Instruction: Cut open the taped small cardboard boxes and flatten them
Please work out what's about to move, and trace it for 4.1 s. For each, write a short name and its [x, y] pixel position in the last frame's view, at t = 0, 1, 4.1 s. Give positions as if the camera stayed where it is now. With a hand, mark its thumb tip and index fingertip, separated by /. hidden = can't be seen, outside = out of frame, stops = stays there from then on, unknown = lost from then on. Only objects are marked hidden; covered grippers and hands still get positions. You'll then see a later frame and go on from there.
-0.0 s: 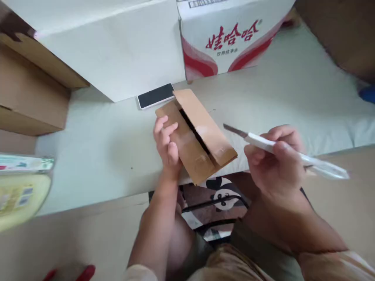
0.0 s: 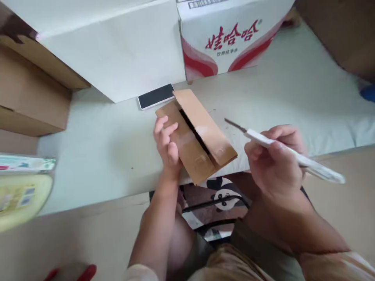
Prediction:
small brown cardboard box: [196, 137] [188, 137] [186, 142]
right hand: [267, 141]/[267, 140] [222, 149]/[216, 138] [236, 133]/[232, 140]

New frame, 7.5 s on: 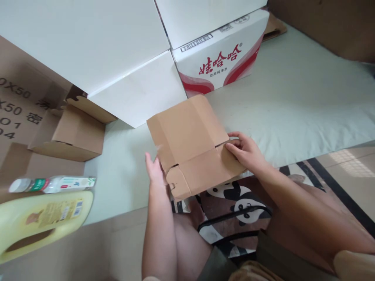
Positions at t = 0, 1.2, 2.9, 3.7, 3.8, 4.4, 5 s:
white utility knife: hidden [247, 136] [237, 122] [223, 156] [222, 159] [221, 162] [214, 167]
small brown cardboard box: [193, 145] [170, 154] [222, 155] [220, 151] [221, 151] [223, 150] [224, 150]
left hand: [152, 149]/[166, 148] [206, 157]/[216, 154] [212, 166]/[213, 156] [206, 160]/[196, 146] [206, 161]/[196, 147] [205, 167]/[196, 148] [208, 167]/[196, 147]
right hand: [223, 145]/[225, 138] [229, 135]/[232, 145] [243, 128]/[240, 124] unknown

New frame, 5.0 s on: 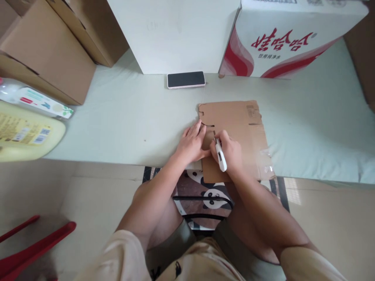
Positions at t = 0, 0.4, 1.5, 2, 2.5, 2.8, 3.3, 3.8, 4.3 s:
white utility knife: [220, 152] [223, 155] [240, 149] [245, 152] [248, 158] [288, 149] [263, 139] [258, 138] [251, 137]
small brown cardboard box: [234, 140] [233, 140] [232, 141] [233, 140] [233, 141] [238, 141] [213, 109] [268, 118] hidden
left hand: [211, 150]/[205, 126] [211, 150]/[204, 126] [211, 149]/[204, 126] [210, 143]/[200, 123] [210, 138]/[201, 122] [214, 133]/[203, 120] [188, 112]/[186, 105] [222, 121]/[214, 117] [209, 123]/[208, 125]
right hand: [213, 143]/[215, 141] [218, 144]/[217, 142] [229, 139]/[231, 138] [235, 144]/[234, 142] [235, 151]/[233, 148] [274, 141]/[275, 136] [265, 136]/[264, 124] [282, 143]/[273, 146] unknown

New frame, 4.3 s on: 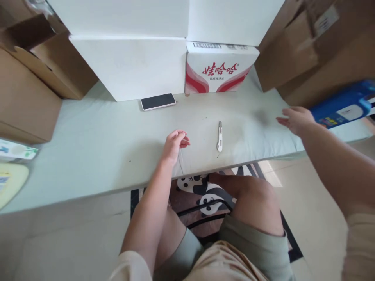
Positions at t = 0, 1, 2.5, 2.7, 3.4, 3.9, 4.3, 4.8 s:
white utility knife: [220, 137] [41, 107] [217, 129] [235, 127] [275, 129] [241, 125] [242, 129] [237, 133]
small brown cardboard box: [26, 98] [26, 98] [182, 118] [191, 116] [211, 128] [202, 139] [188, 135] [181, 116]
left hand: [187, 133]/[186, 135] [126, 136]/[129, 140] [167, 125]/[159, 115] [184, 130]/[173, 118] [187, 141]/[167, 122] [181, 136]/[167, 123] [159, 125]/[163, 120] [160, 124]/[172, 127]

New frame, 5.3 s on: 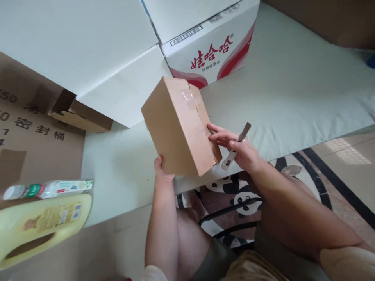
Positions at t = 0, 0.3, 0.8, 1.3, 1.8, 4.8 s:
white utility knife: [236, 146] [247, 128] [232, 137] [219, 152] hidden hidden
small brown cardboard box: [180, 126] [178, 132] [185, 140] [161, 125] [188, 125] [207, 175]
left hand: [157, 154]/[169, 148] [160, 156]/[166, 149] [168, 160]/[169, 150] [147, 151]/[154, 142] [159, 149]/[168, 142] unknown
right hand: [226, 144]/[208, 142] [232, 122]/[232, 131] [221, 129]/[219, 139] [215, 153]/[221, 162] [214, 153]/[208, 132] [220, 148]/[220, 147]

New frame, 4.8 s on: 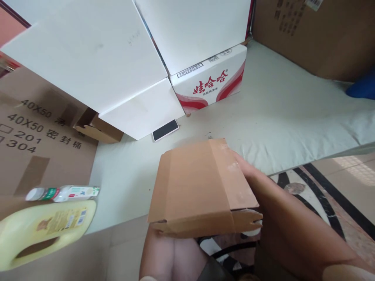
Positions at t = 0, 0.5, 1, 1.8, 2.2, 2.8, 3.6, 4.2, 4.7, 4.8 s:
white utility knife: hidden hidden hidden hidden [187, 167] [187, 167] [111, 172] [122, 175] [136, 177] [140, 178]
small brown cardboard box: [204, 187] [199, 175] [194, 169] [191, 146] [253, 132] [252, 44] hidden hidden hidden hidden
small brown cardboard box: [100, 127] [100, 127] [100, 127] [100, 127] [100, 127] [100, 127] [100, 127] [121, 143] [148, 161] [157, 167]
right hand: [215, 163]/[217, 162] [223, 143]/[220, 143] [215, 157]/[216, 156] [213, 158]/[218, 158] [273, 159]/[281, 162] [251, 108]/[254, 104] [152, 151]/[154, 150] unknown

